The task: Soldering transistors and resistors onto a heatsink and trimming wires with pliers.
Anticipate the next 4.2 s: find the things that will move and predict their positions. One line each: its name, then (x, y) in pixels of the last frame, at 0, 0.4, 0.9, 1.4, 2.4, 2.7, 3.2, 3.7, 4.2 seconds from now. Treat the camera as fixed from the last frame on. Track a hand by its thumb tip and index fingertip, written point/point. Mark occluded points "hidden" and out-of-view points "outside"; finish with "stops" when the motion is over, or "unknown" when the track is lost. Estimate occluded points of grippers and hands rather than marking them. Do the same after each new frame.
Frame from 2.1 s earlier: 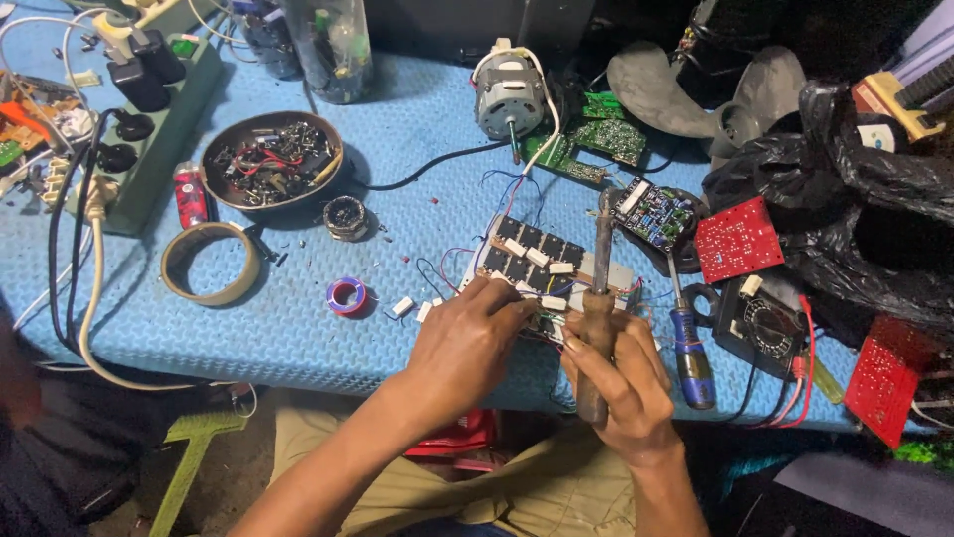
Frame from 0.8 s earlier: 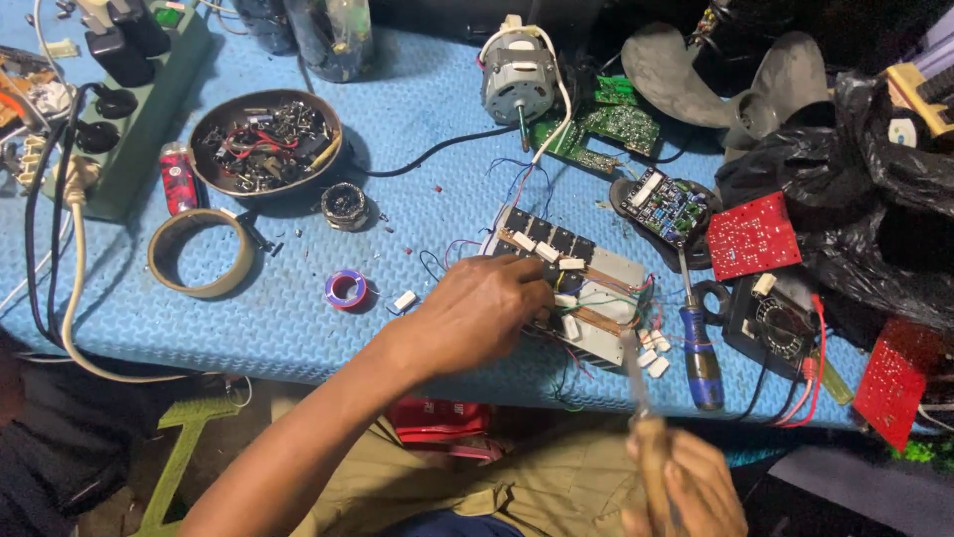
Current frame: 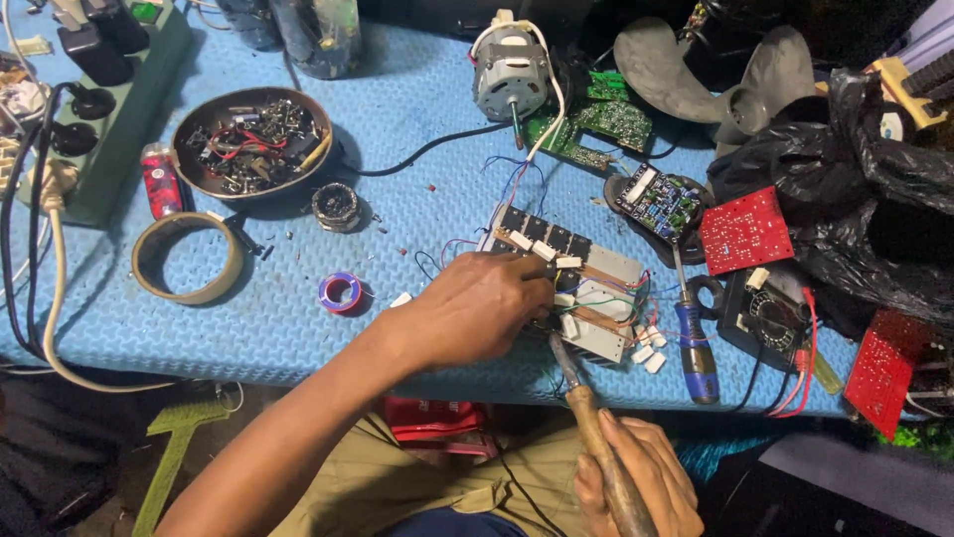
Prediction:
wooden-handled soldering iron: (587, 418) (589, 416) (588, 422) (580, 401) (648, 434) (666, 428) (673, 436) (693, 388) (621, 317)
thin green wire: hidden hidden hidden hidden (495, 214) (469, 174) (454, 192) (474, 210) (473, 213)
left hand: (516, 305)/(527, 309) (535, 306)/(524, 308) (542, 303)/(534, 302) (528, 296)/(538, 302) (464, 220)/(463, 222) (415, 208)/(417, 218) (398, 218)/(399, 228) (422, 226)/(422, 216) (572, 319)/(570, 308)
right hand: (584, 458)/(604, 419) (591, 460)/(610, 418) (589, 470)/(606, 431) (582, 444)/(602, 405) (650, 500)/(680, 445) (669, 475)/(693, 438) (670, 480)/(697, 452) (652, 409)/(676, 415) (579, 345)/(608, 339)

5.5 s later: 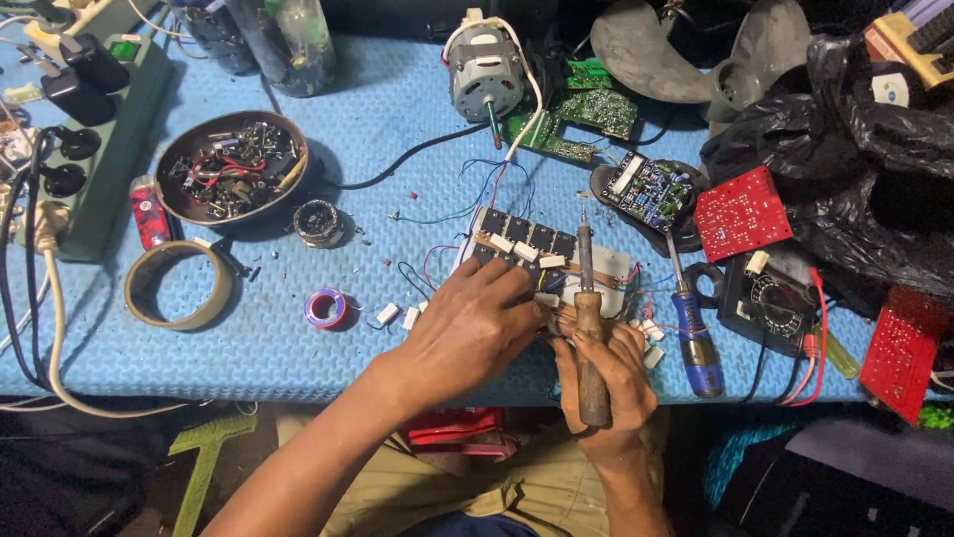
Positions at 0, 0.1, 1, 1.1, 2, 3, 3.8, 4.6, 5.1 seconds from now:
wooden-handled soldering iron: (589, 313) (588, 313) (586, 316) (581, 314) (612, 325) (588, 319) (589, 323) (599, 320) (587, 311)
left hand: (541, 320)/(525, 319) (542, 318)/(525, 319) (506, 324)/(524, 318) (498, 328)/(534, 315) (524, 313)/(511, 324) (545, 312)/(522, 319) (542, 315)/(530, 318) (541, 308)/(523, 317) (536, 316)/(529, 309)
right hand: (560, 344)/(575, 342) (558, 344)/(575, 342) (562, 343)/(574, 348) (562, 339)/(573, 344) (578, 351)/(603, 355) (566, 339)/(571, 336) (560, 340)/(570, 345) (562, 339)/(580, 342) (552, 334)/(570, 336)

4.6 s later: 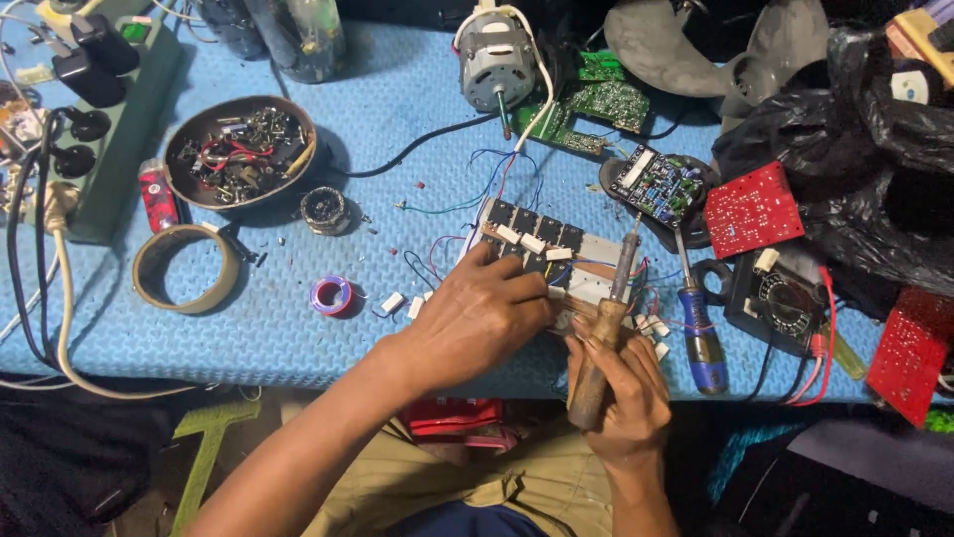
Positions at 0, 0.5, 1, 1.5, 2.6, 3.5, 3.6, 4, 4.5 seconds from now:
wooden-handled soldering iron: (610, 321) (598, 312) (596, 317) (596, 318) (608, 326) (608, 327) (608, 327) (610, 322) (579, 295)
white ceramic resistor: (392, 301) (392, 301) (392, 301) (392, 301) (392, 301) (404, 296) (457, 309) (558, 320) (541, 313)
left hand: (551, 307)/(532, 316) (545, 315)/(538, 308) (532, 322)/(537, 310) (381, 336)/(362, 290) (346, 309)/(343, 277) (406, 309)/(404, 291) (459, 328)/(456, 311) (533, 321)/(535, 303) (536, 327)/(533, 308)
right hand: (571, 339)/(590, 343) (561, 334)/(580, 336) (561, 336)/(578, 339) (558, 339)/(576, 344) (567, 346)/(593, 357) (578, 350)/(590, 360) (580, 350)/(591, 359) (567, 345)/(598, 353) (556, 326)/(572, 322)

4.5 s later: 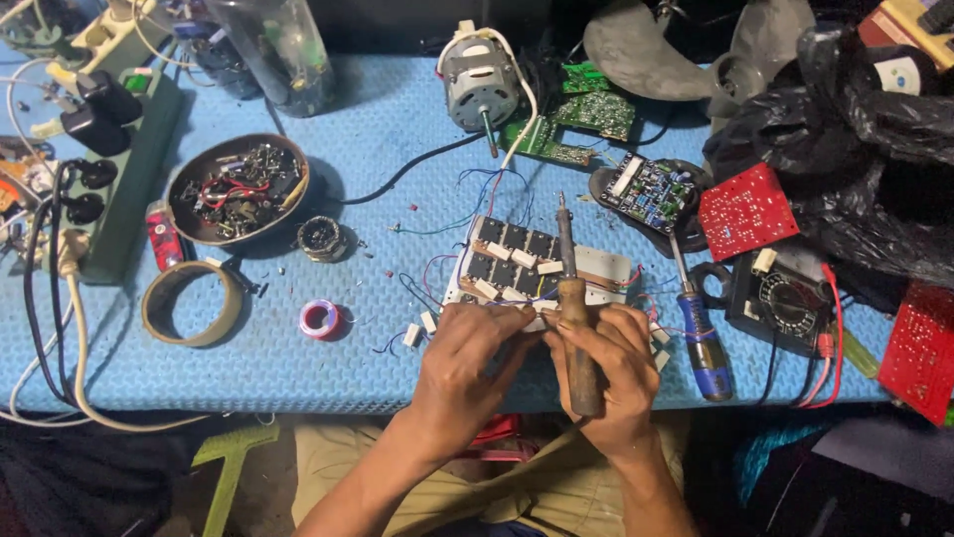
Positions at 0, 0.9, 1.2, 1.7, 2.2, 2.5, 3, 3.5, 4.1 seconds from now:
wooden-handled soldering iron: (572, 303) (571, 306) (568, 304) (579, 301) (577, 296) (577, 281) (561, 282) (608, 295) (597, 303)
white ceramic resistor: (535, 322) (537, 342) (537, 343) (539, 345) (532, 329) (535, 315) stops
left hand: (531, 337)/(526, 318) (527, 358)/(525, 339) (525, 362)/(520, 338) (519, 359)/(515, 352) (518, 346)/(510, 349) (487, 331)/(487, 321) (519, 331)/(510, 312) (521, 329)/(519, 328) (522, 330)/(523, 321)
right hand: (552, 334)/(565, 330) (550, 344)/(562, 337) (552, 343)/(562, 337) (553, 349)/(574, 330) (545, 343)/(569, 320) (553, 322)/(567, 299) (540, 329)/(552, 300) (576, 349)/(601, 321) (564, 343)/(584, 324)

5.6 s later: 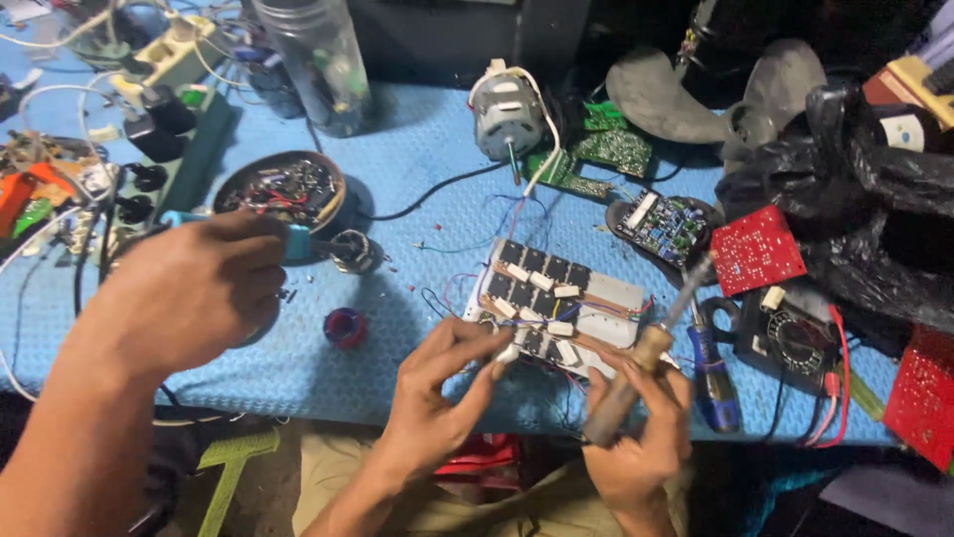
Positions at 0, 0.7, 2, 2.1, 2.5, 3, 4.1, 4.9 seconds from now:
wooden-handled soldering iron: (648, 348) (666, 468) (631, 450) (633, 449) (663, 463) (331, 247) (306, 221) (306, 221)
white ceramic resistor: (507, 354) (457, 404) hidden hidden hidden hidden hidden (527, 491)
white ceramic resistor: (568, 352) (568, 352) hidden hidden (551, 392) (338, 481) hidden (575, 526)
left hand: (497, 363)/(511, 332) (470, 407)/(482, 398) (567, 337)/(577, 338) (561, 334)/(565, 332) (522, 389)/(547, 374) (322, 481)/(342, 467) (476, 504)/(483, 494) (534, 506)/(539, 482)
right hand: (598, 373)/(632, 365) (660, 532)/(698, 488) (637, 492)/(640, 465) (639, 487)/(640, 462) (646, 507)/(688, 496) (359, 281)/(308, 265) (483, 495)/(482, 477) outside/(575, 522)

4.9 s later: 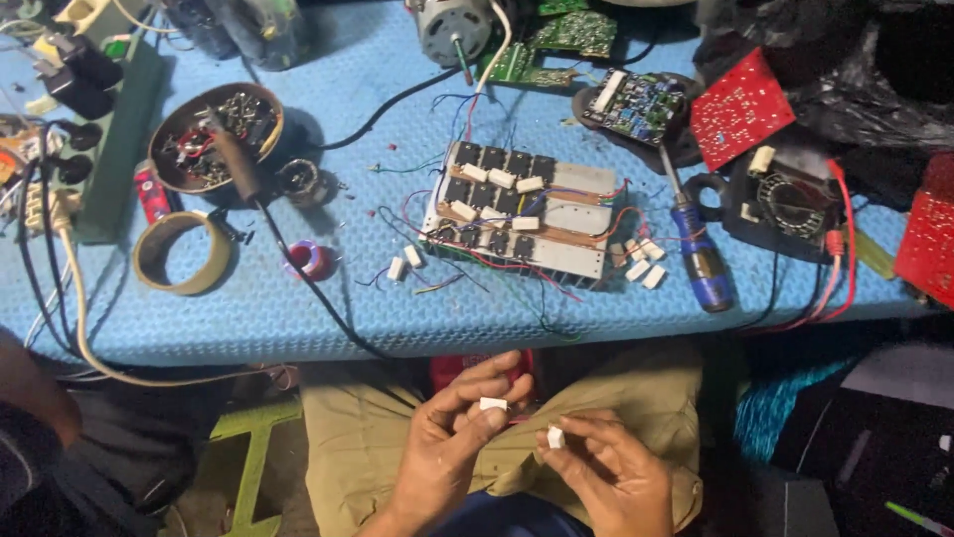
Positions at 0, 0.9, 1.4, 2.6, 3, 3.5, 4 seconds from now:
white ceramic resistor: (493, 404) (499, 426) (488, 431) (485, 430) (482, 435) (471, 432) (468, 436)
white ceramic resistor: (555, 437) (520, 437) (509, 432) (505, 432) (503, 435) (490, 430) hidden
left hand: (502, 418)/(505, 394) (505, 441)/(504, 413) (500, 446)/(492, 422) (495, 444)/(488, 428) (494, 446)/(485, 430) (481, 440)/(469, 417) (474, 442)/(468, 424)
right hand: (545, 454)/(554, 432) (508, 453)/(529, 440) (514, 445)/(514, 444) (506, 449)/(509, 437) (507, 452)/(506, 442) (494, 442)/(494, 431) (487, 438)/(483, 433)

